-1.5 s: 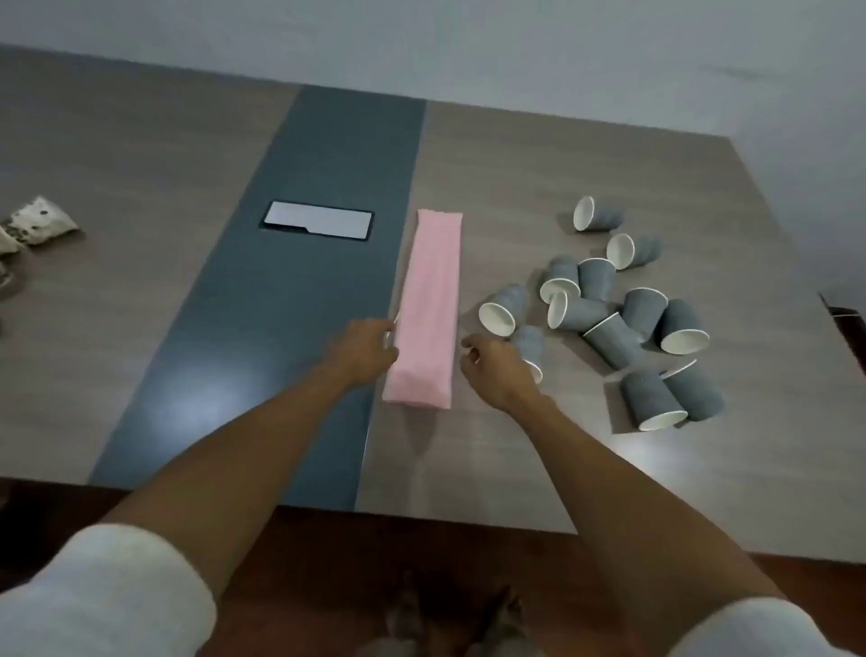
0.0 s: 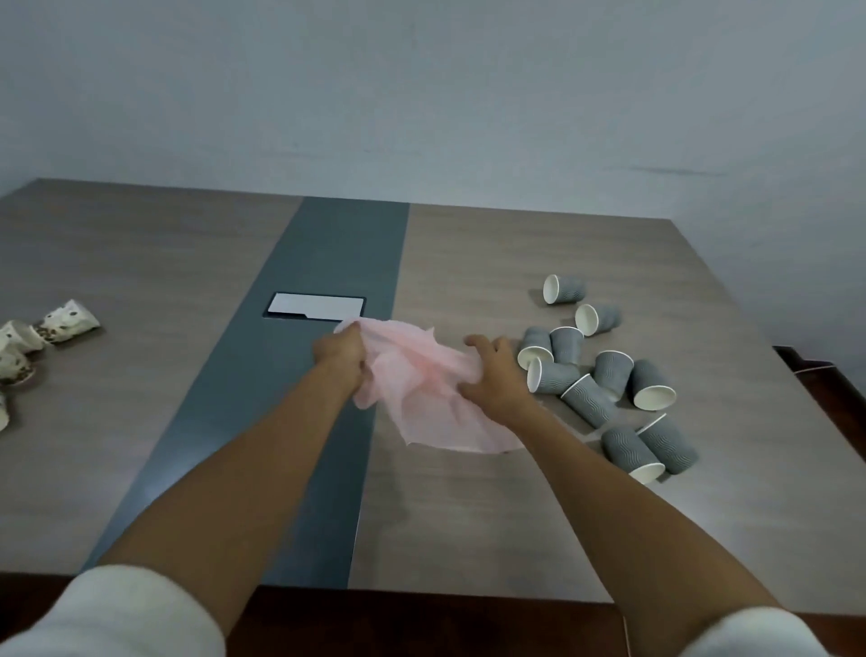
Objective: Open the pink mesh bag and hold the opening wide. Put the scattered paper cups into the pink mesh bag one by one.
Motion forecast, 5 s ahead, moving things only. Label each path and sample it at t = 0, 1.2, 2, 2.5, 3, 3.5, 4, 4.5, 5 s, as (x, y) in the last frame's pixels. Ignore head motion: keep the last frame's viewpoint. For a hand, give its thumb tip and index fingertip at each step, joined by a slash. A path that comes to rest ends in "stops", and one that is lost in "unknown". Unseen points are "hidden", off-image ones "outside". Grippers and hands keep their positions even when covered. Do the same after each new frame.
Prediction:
pink mesh bag: (422, 383) (399, 382) (406, 210) (397, 426) (404, 320) (446, 338) (442, 329) (442, 318) (441, 326)
gray paper cup: (488, 376) (488, 376) (488, 376) (488, 376) (488, 376) (497, 380) (531, 327) (459, 311) (419, 351)
left hand: (366, 332)/(363, 341) (337, 336)/(316, 329) (256, 171)/(263, 150) (299, 314)/(307, 342) (333, 265)/(333, 306) (385, 350)/(366, 312) (408, 338)/(372, 291) (432, 341)/(372, 300) (413, 338)/(362, 304)
right hand: (464, 387)/(468, 347) (498, 340)/(469, 358) (561, 189)/(569, 154) (470, 323)/(468, 349) (490, 266)/(471, 294) (498, 367)/(511, 356) (543, 323)/(542, 323) (488, 304)/(477, 305) (553, 384)/(544, 376)

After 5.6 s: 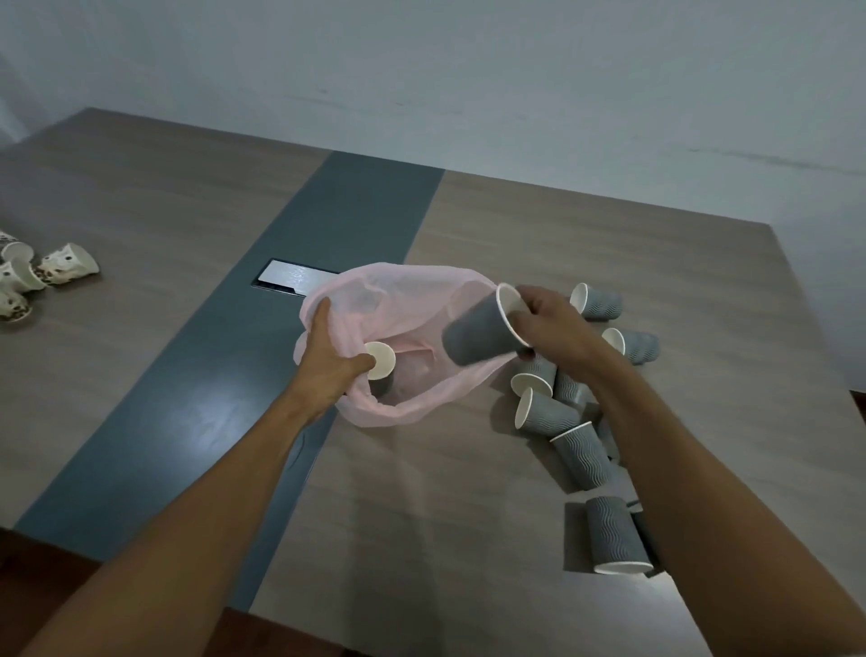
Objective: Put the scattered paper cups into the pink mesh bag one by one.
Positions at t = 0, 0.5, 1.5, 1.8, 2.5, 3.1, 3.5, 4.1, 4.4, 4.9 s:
pink mesh bag: (403, 341) (419, 330) (421, 329) (423, 330) (414, 339) (418, 357) (402, 350) (389, 358) (394, 373) (431, 310)
gray paper cup: (484, 326) (414, 352) (412, 352) (416, 352) (412, 357) (415, 363) (411, 361) hidden hidden hidden
gray paper cup: (545, 415) (549, 411) (453, 348) (454, 346) (463, 343) (463, 353) (455, 347) hidden hidden hidden
gray paper cup: (534, 375) (534, 375) (534, 375) (543, 364) (452, 363) (450, 396) (432, 397) (453, 401) (451, 411) hidden
gray paper cup: (582, 455) (582, 455) (582, 455) (582, 455) (582, 455) (529, 487) (470, 383) (413, 361) (413, 384) hidden
left hand: (375, 364)/(328, 296) (384, 347)/(337, 283) (401, 341)/(347, 277) (390, 349)/(337, 283) (385, 353)/(342, 296) (386, 359)/(339, 302) (386, 353)/(341, 299) (369, 355)/(343, 309) (360, 356)/(340, 310) (368, 317)/(324, 248)
right hand: (515, 325)/(501, 325) (544, 399)/(534, 390) (540, 346)/(542, 344) (548, 369)/(548, 346) (486, 350)/(485, 353) (513, 455)/(527, 460) (472, 353)/(488, 370) (429, 364)/(421, 357) (474, 397)/(488, 405) (558, 193)/(542, 227)

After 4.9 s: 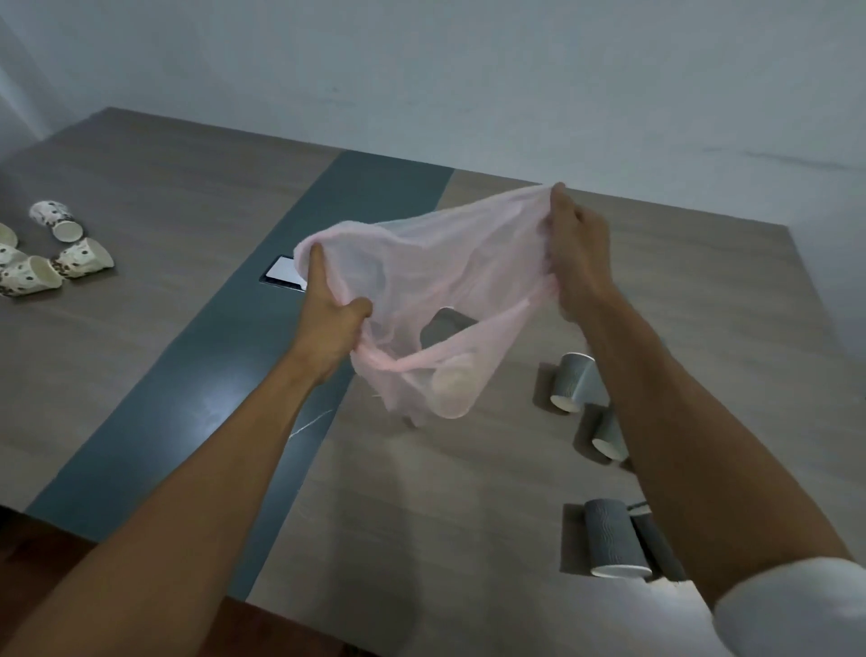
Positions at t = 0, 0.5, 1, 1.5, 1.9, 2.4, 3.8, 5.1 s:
pink mesh bag: (430, 305) (465, 280) (483, 305) (500, 315) (517, 325) (507, 328) (508, 318) (533, 301)
gray paper cup: (574, 382) (574, 382) (580, 381) (552, 273) (565, 328) (562, 331) hidden hidden
gray paper cup: (613, 433) (613, 433) (613, 433) (613, 433) (613, 433) (618, 363) hidden hidden
gray paper cup: (679, 444) (679, 444) (679, 444) (679, 444) (679, 444) (679, 444) (509, 321) hidden
gray paper cup: (638, 347) (638, 347) (638, 347) (638, 347) (638, 347) (638, 347) (638, 347) (515, 318)
left hand: (367, 311)/(326, 242) (395, 273)/(345, 194) (432, 328)/(407, 259) (474, 320)/(456, 259) (484, 312)/(462, 249) (475, 322)/(463, 256) (480, 304)/(456, 235) (513, 282)/(490, 210)
right hand: (560, 190)/(543, 224) (606, 207)/(582, 224) (581, 375)/(585, 375) (556, 266)/(551, 272) (648, 382)/(644, 388) (626, 334)/(636, 340) (495, 318)/(521, 303) (556, 313)/(552, 309)

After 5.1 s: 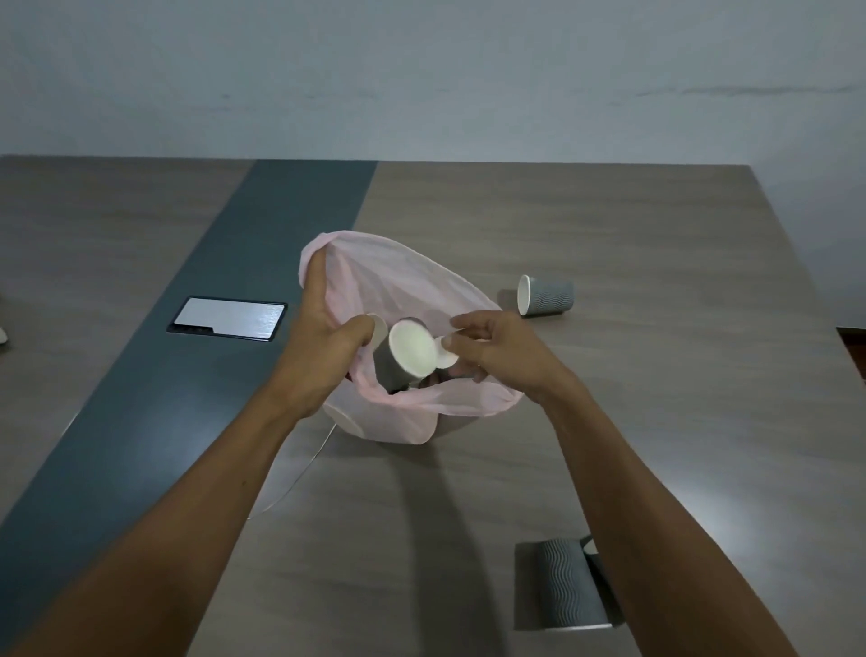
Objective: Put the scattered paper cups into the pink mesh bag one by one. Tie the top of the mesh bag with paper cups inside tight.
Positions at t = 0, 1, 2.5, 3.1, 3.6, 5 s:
pink mesh bag: (406, 341) (419, 323) (329, 549) (386, 597) (369, 620) (580, 536)
gray paper cup: (406, 354) (422, 300) hidden hidden hidden hidden
gray paper cup: (545, 295) (531, 251) hidden hidden hidden hidden
gray paper cup: (571, 585) (571, 585) (450, 511) hidden hidden hidden
gray paper cup: (604, 576) (604, 576) (604, 576) (615, 570) (412, 541) hidden
left hand: (372, 325)/(333, 238) (369, 301)/(342, 218) (288, 533)/(261, 416) (317, 572)/(276, 455) (303, 579)/(252, 477) (312, 418)/(324, 419)
right hand: (453, 341)/(451, 334) (562, 273)/(562, 268) (437, 584)/(463, 538) (598, 590)/(624, 534) (404, 622)/(443, 566) outside

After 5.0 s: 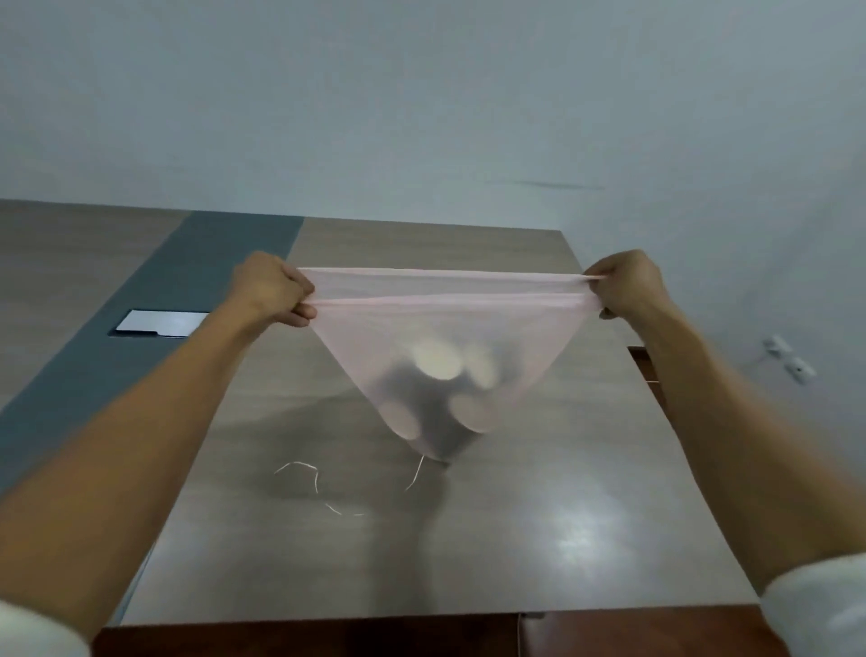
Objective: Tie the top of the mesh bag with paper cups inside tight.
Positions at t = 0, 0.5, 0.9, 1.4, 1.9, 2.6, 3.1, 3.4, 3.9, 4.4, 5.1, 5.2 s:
pink mesh bag: (444, 352) (459, 359) (452, 367) (436, 389) (426, 422) (410, 433) (411, 437) (411, 439) (402, 437) (412, 442) (404, 453) (408, 454)
left hand: (299, 297)/(304, 301) (334, 301)/(324, 304) (321, 302)/(308, 310) (309, 296)/(305, 289) (319, 312)/(314, 302) (409, 354)/(409, 365) (409, 357)/(403, 380) (414, 367)/(406, 388) (413, 380)/(402, 404) (426, 392)/(415, 411) (373, 457)/(316, 385) (393, 447)/(348, 382)
right hand: (608, 296)/(587, 290) (592, 311)/(584, 284) (595, 296)/(594, 311) (606, 319)/(601, 323) (449, 348)/(447, 351) (435, 356)/(429, 337) (450, 383)/(451, 379) (448, 369)/(452, 378) (460, 395)/(471, 382) (476, 363)/(469, 373) (417, 414)/(462, 370) (419, 420)/(462, 368)

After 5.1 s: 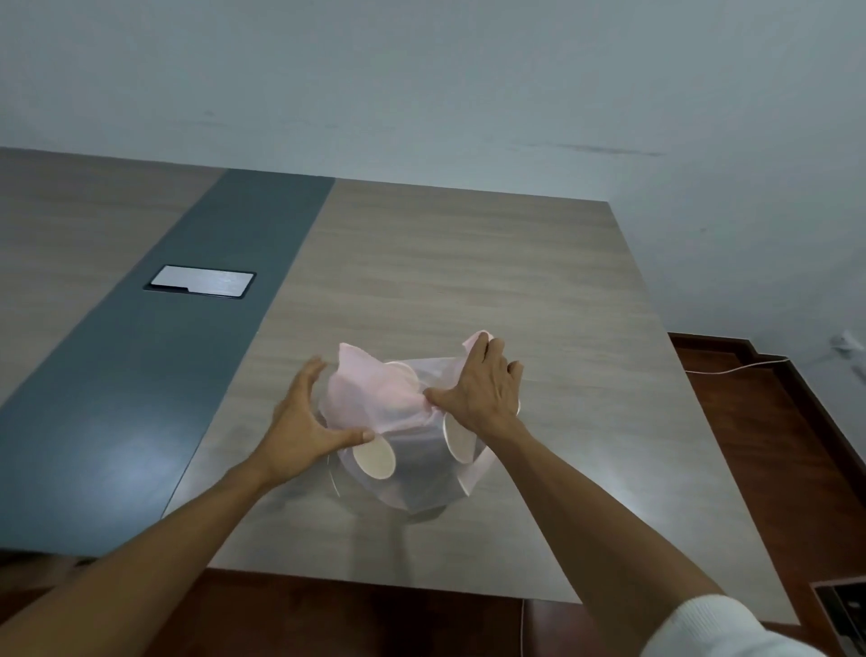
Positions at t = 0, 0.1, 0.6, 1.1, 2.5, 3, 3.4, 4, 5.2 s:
pink mesh bag: (409, 431) (413, 432) (424, 435) (430, 432) (438, 441) (448, 429) (451, 434) (434, 405) (444, 463)
left hand: (373, 433)/(323, 354) (395, 426)/(355, 354) (452, 358)/(441, 350) (433, 357)/(400, 336) (464, 361)/(456, 351) (475, 369)/(455, 369) (457, 353)/(438, 356) (414, 355)/(388, 368) (468, 402)/(472, 389)
right hand: (426, 392)/(478, 349) (428, 397)/(478, 347) (454, 398)/(468, 360) (476, 370)/(491, 371) (452, 368)/(466, 343) (474, 344)/(481, 346) (465, 380)/(470, 352) (502, 381)/(520, 406) (468, 388)/(466, 377)

